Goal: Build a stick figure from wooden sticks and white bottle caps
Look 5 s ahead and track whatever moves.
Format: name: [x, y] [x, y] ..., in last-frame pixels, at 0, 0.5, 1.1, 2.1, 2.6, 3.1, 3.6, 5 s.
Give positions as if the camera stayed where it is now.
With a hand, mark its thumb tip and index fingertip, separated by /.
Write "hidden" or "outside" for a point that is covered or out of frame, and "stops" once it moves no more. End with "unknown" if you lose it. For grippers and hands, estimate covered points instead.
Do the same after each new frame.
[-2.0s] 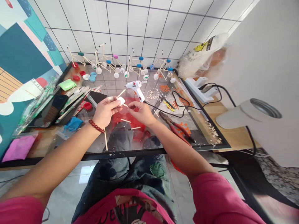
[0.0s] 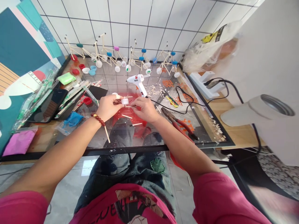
right hand: [133, 107]/[129, 107] [133, 107]/[128, 107] [133, 106]/[129, 107] [133, 106]/[129, 107] [134, 107]/[129, 106] [139, 105]/[135, 104] [140, 103]/[135, 101] [140, 102]/[133, 101]

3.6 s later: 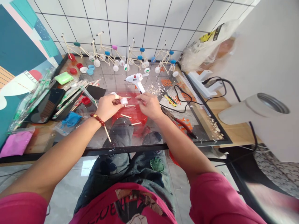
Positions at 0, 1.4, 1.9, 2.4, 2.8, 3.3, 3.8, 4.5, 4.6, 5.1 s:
right hand: [139, 102]/[134, 100] [139, 102]/[131, 101] [140, 100]/[132, 99] [138, 102]/[133, 99] [139, 100]/[136, 100] [132, 106]/[130, 102] [133, 106]/[129, 105] stops

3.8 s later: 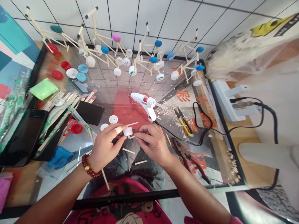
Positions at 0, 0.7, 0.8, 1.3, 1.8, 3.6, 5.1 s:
left hand: [124, 135]/[129, 127] [124, 134]/[128, 127] [124, 134]/[128, 127] [124, 134]/[128, 127] [124, 134]/[128, 127] [65, 136]/[83, 132] unknown
right hand: [138, 137]/[133, 136] [138, 136]/[134, 137] [138, 136]/[134, 137] [139, 136]/[135, 136] [139, 136]/[134, 137] [194, 144]/[181, 137] outside

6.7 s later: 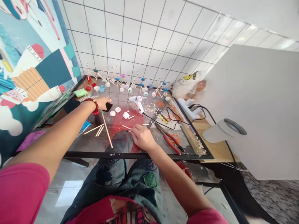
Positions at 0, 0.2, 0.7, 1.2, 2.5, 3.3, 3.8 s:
black sheet of paper: [108, 106] [112, 106] [126, 104] [127, 120] [133, 126] [132, 125] [132, 123]
right hand: [132, 132]/[131, 132] [132, 131]/[131, 132] [132, 131]/[131, 131] [129, 115]/[130, 110] [135, 118]/[133, 116] [134, 115]/[133, 118] [137, 116]/[132, 116]

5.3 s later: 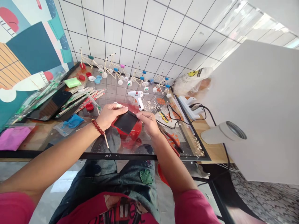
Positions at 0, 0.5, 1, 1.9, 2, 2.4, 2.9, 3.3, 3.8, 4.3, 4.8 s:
black sheet of paper: [126, 122] [126, 124] [123, 124] [124, 117] [125, 117] [124, 117] [123, 119] [127, 118] [124, 117] [119, 110] [116, 108]
yellow and black utility knife: [164, 116] [164, 116] [164, 116] [164, 116] [164, 116] [164, 116] [164, 116] [164, 116] [164, 116] [164, 116] [170, 109]
left hand: [130, 110]/[127, 111] [134, 115]/[130, 117] [131, 112]/[127, 115] [126, 110]/[128, 108] [128, 106]/[128, 109] [129, 109]/[126, 110] [132, 111]/[128, 112] [133, 114]/[130, 116] [132, 110]/[128, 114] [123, 100]/[118, 104] [119, 98]/[114, 101]
right hand: [136, 114]/[134, 118] [130, 117]/[131, 122] [129, 119]/[136, 125] [128, 119]/[133, 124] [127, 119]/[132, 124] [138, 110]/[134, 118] [128, 118]/[131, 122] [131, 116]/[131, 122] [128, 114]/[133, 124] [162, 111]/[164, 112] [171, 114]/[173, 114]

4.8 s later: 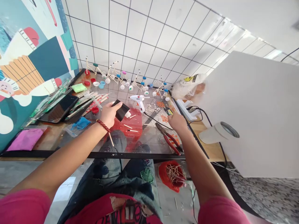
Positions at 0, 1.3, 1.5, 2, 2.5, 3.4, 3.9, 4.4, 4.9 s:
black sheet of paper: [121, 111] [118, 107] [116, 106] [118, 108] [119, 109] [120, 110] [120, 110] [123, 112] [123, 112]
yellow and black utility knife: [169, 111] [138, 102] [139, 107] [134, 108] stops
left hand: [125, 102]/[119, 105] [119, 98]/[115, 100] [116, 97]/[112, 99] [119, 99]/[116, 100] [122, 99]/[119, 101] [122, 100]/[119, 102] [122, 100]/[119, 102] [128, 103]/[123, 105] [127, 104]/[122, 106]
right hand: [171, 117]/[172, 117] [138, 105]/[136, 101] [137, 111]/[137, 104] [136, 113]/[134, 106] stops

